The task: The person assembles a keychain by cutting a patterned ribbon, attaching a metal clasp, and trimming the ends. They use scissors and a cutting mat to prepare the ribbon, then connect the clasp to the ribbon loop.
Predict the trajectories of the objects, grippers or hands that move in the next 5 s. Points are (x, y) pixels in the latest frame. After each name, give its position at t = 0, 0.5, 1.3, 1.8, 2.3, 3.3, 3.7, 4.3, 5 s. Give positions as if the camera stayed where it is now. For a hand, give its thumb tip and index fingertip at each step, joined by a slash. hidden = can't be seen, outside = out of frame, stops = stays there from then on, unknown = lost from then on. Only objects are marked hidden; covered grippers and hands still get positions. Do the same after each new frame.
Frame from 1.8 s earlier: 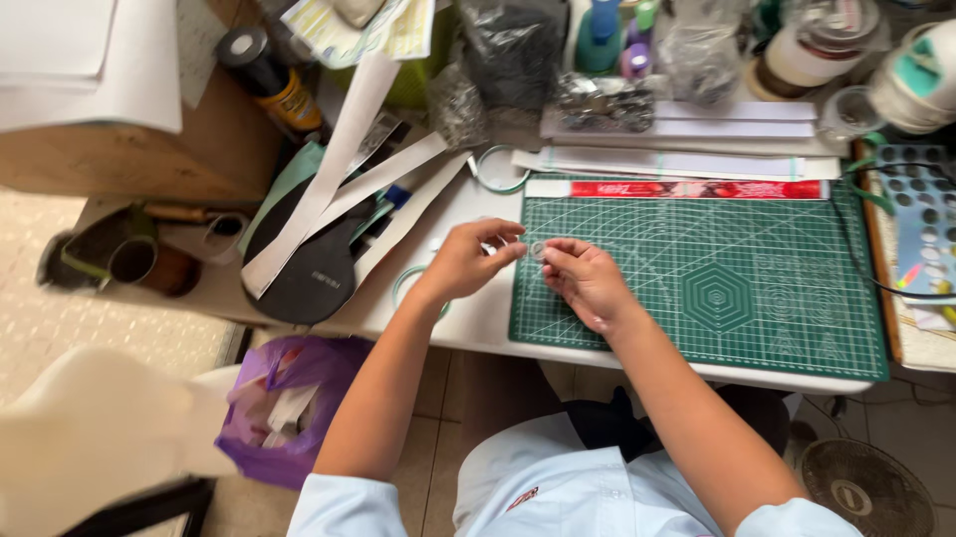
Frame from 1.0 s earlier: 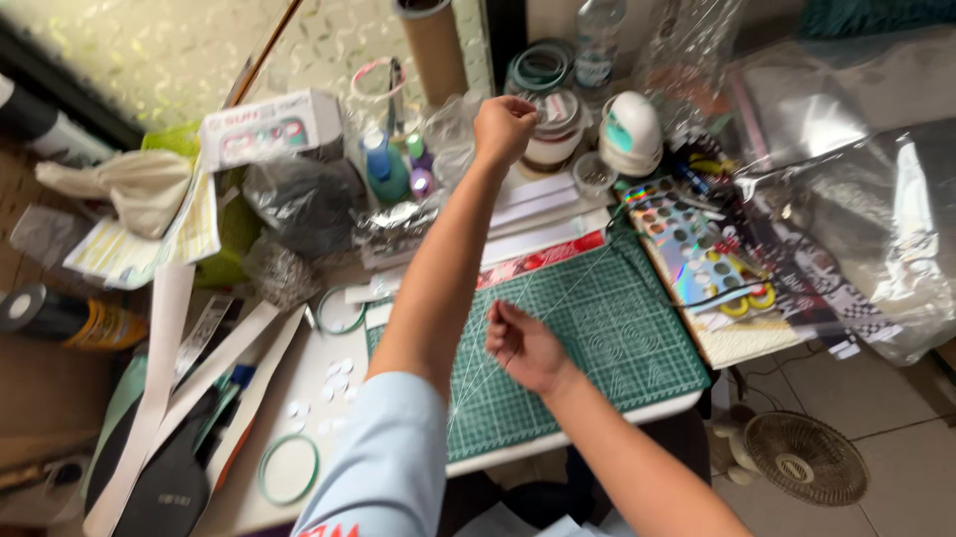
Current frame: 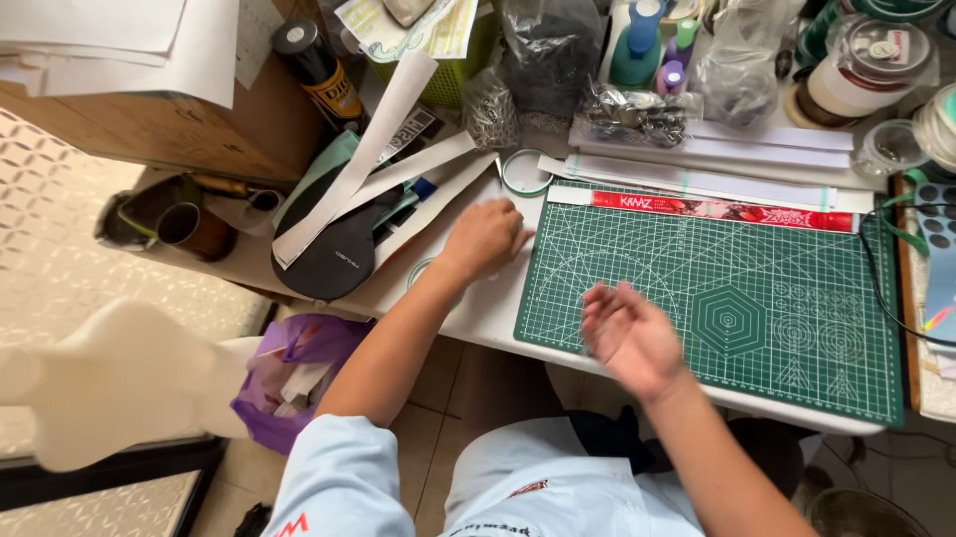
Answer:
small white paper circles: (455, 253) (455, 253) (455, 253) (455, 253) (537, 218) (514, 282) (533, 304) (526, 334) (516, 343)
left hand: (524, 232)/(506, 232) (522, 175)/(526, 178) (466, 398)/(456, 377) (479, 382)/(484, 375) (515, 230)/(516, 222) (499, 241)/(509, 243) (514, 291)/(525, 303) (503, 319)/(517, 336) (477, 326)/(503, 330)
right hand: (626, 288)/(604, 294) (534, 363)/(515, 376) (493, 332)/(474, 340) (490, 329)/(472, 330) (498, 313)/(476, 316) (494, 310)/(475, 311) (498, 302)/(483, 301) (500, 314)/(497, 318) (505, 319)/(495, 317)

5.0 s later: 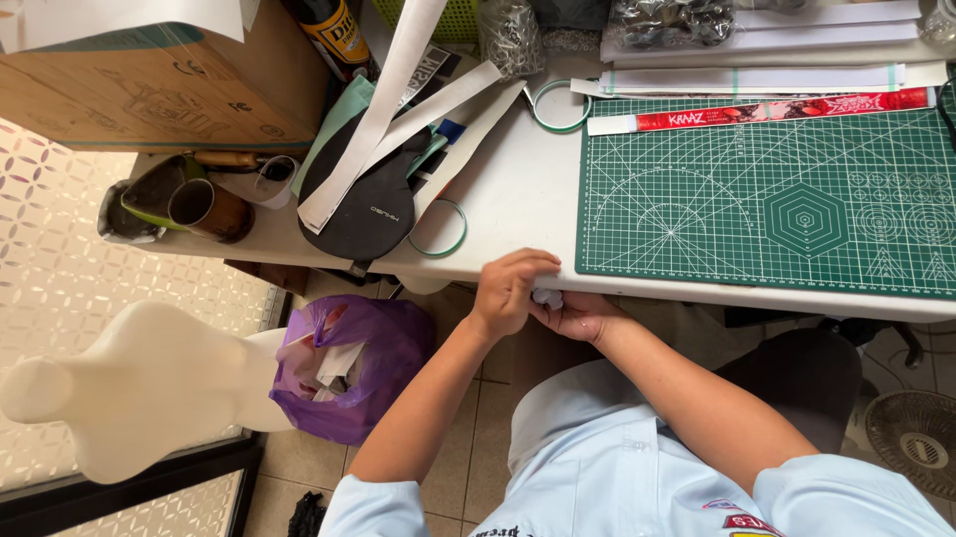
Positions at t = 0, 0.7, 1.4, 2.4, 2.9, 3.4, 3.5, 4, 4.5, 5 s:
small white paper circles: (547, 298) (501, 315) hidden hidden hidden hidden hidden hidden hidden hidden
long white strips: (381, 122) (381, 122) (381, 122) (381, 122) (381, 122) (381, 122) (381, 122) (403, 80) (392, 91) (428, 98)
left hand: (534, 269)/(556, 273) (457, 317)/(485, 297) (391, 321)/(404, 307) (260, 358)/(282, 351) (288, 340)/(291, 340) (351, 318)/(357, 309) (356, 333)/(361, 322) (408, 108)/(380, 86) (387, 137)/(361, 107) (462, 97)/(473, 104)
right hand: (544, 268)/(534, 268) (505, 285)/(481, 307) (391, 350)/(378, 346) (499, 267)/(486, 258) (507, 278)/(488, 272) (346, 358)/(326, 358) (398, 404)/(354, 374) (588, 343)/(576, 327) (691, 323)/(673, 308) (721, 285)/(710, 241)

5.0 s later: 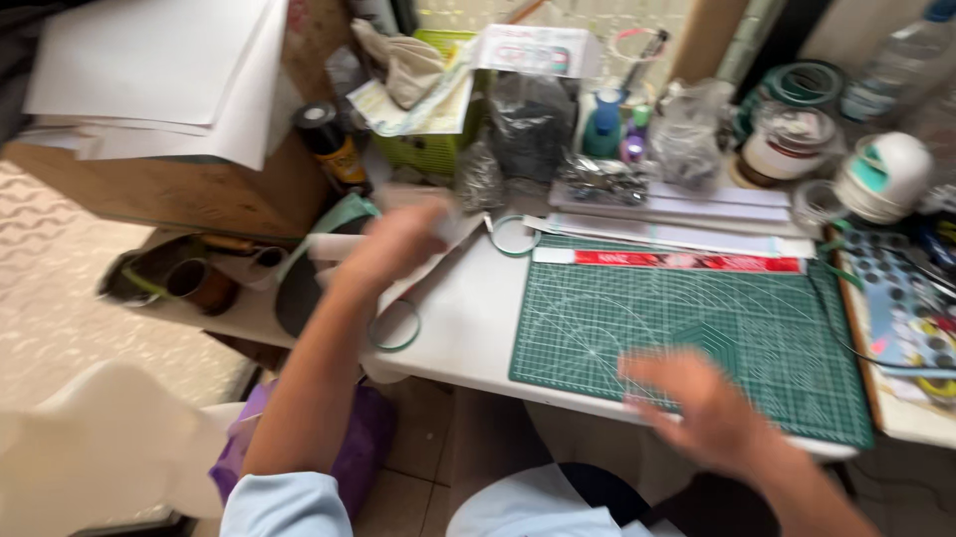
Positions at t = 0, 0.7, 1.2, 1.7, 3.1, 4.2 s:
long white strips: (406, 224) (654, 329) (734, 107) (746, 119) stops
left hand: (434, 226)/(444, 231) (621, 329)/(633, 318) (653, 120)/(655, 120) (777, 168)/(779, 124) outside (810, 269)/(785, 271)
right hand: (631, 409)/(622, 369) (686, 348)/(685, 331) (813, 125)/(808, 119) (757, 159)/(744, 139) outside/(949, 358) outside

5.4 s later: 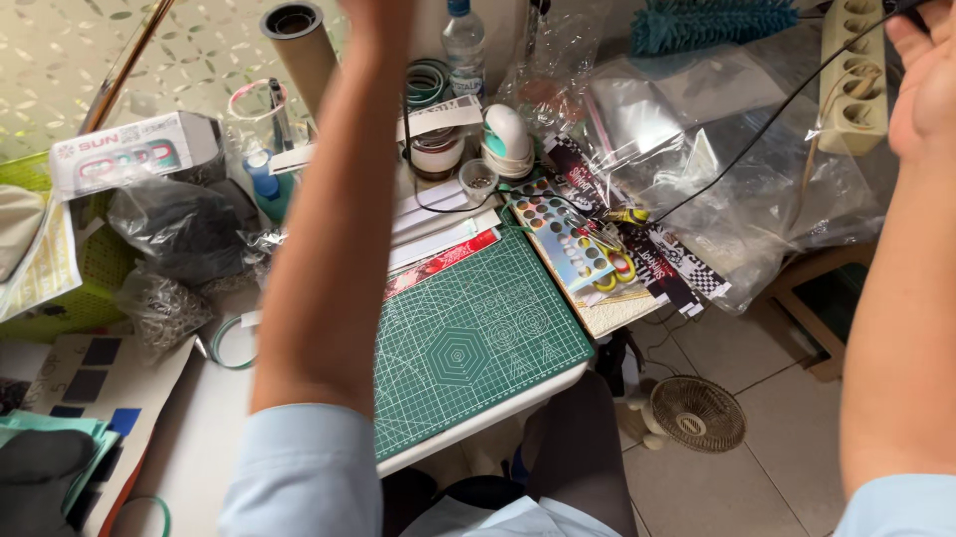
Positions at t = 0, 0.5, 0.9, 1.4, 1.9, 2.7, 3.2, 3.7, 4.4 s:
blue soldering iron with black cord: hidden hidden hidden hidden (586, 267) (647, 259) (677, 387) (683, 372) (552, 233)

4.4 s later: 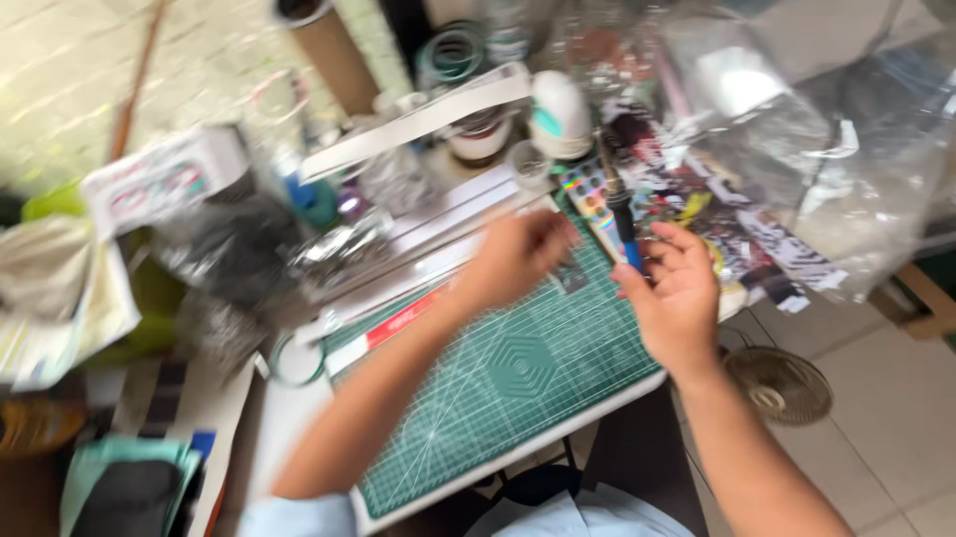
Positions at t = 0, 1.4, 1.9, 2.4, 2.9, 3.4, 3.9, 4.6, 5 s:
blue soldering iron with black cord: (623, 221) (583, 269) (584, 282) (582, 289) stops
bunch of dark patterned ribbons: (742, 231) (742, 231) (742, 231) (742, 231) (742, 231) (742, 231) (742, 231) (738, 217) (728, 217)
left hand: (573, 233)/(575, 221) (585, 272)/(581, 264) (584, 285)/(572, 272) (469, 357)/(448, 314) (400, 363)/(366, 322) (469, 316)/(450, 271) (716, 324)/(725, 316) (753, 286)/(756, 289) (776, 291)/(784, 299)
right hand: (620, 275)/(648, 230) (590, 297)/(593, 276) (590, 307)/(601, 286) (524, 277)/(483, 265) (449, 309)/(465, 261) (675, 293)/(690, 274) (781, 301)/(814, 286) (793, 273)/(798, 259) (787, 268)/(779, 267)

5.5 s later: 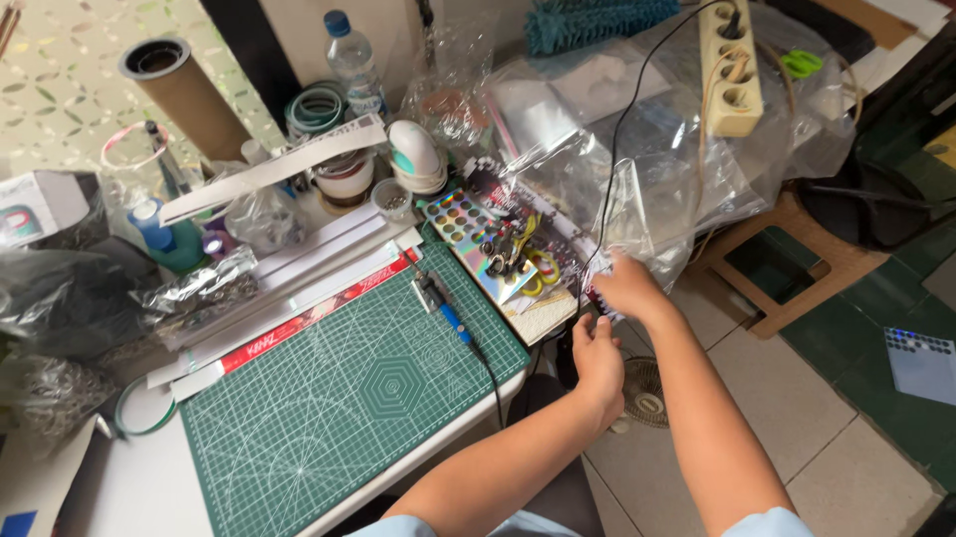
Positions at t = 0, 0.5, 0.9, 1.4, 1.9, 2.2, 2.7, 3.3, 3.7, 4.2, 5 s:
bunch of dark patterned ribbons: (553, 231) (548, 230) (553, 233) (603, 271) (647, 294) (706, 354) (308, 372) (124, 471) (187, 454) (162, 495) (162, 495)
left hand: (604, 317)/(596, 313) (607, 320)/(594, 307) (597, 309)/(603, 308) (617, 304)/(611, 317) (673, 309)/(679, 310) (709, 307)/(726, 306) (333, 353)/(358, 332) (151, 488)/(156, 481) (188, 473)/(164, 482) (342, 355)/(320, 319) (318, 386)/(261, 363)
right hand: (599, 273)/(606, 256) (577, 287)/(593, 261) (577, 282)/(594, 264) (630, 294)/(622, 280) (682, 363)/(670, 346) (773, 384)/(713, 359) (456, 263)/(378, 275) (71, 403)/(62, 400) (165, 377)/(184, 335) (342, 376)/(342, 352) (374, 370)/(374, 324)

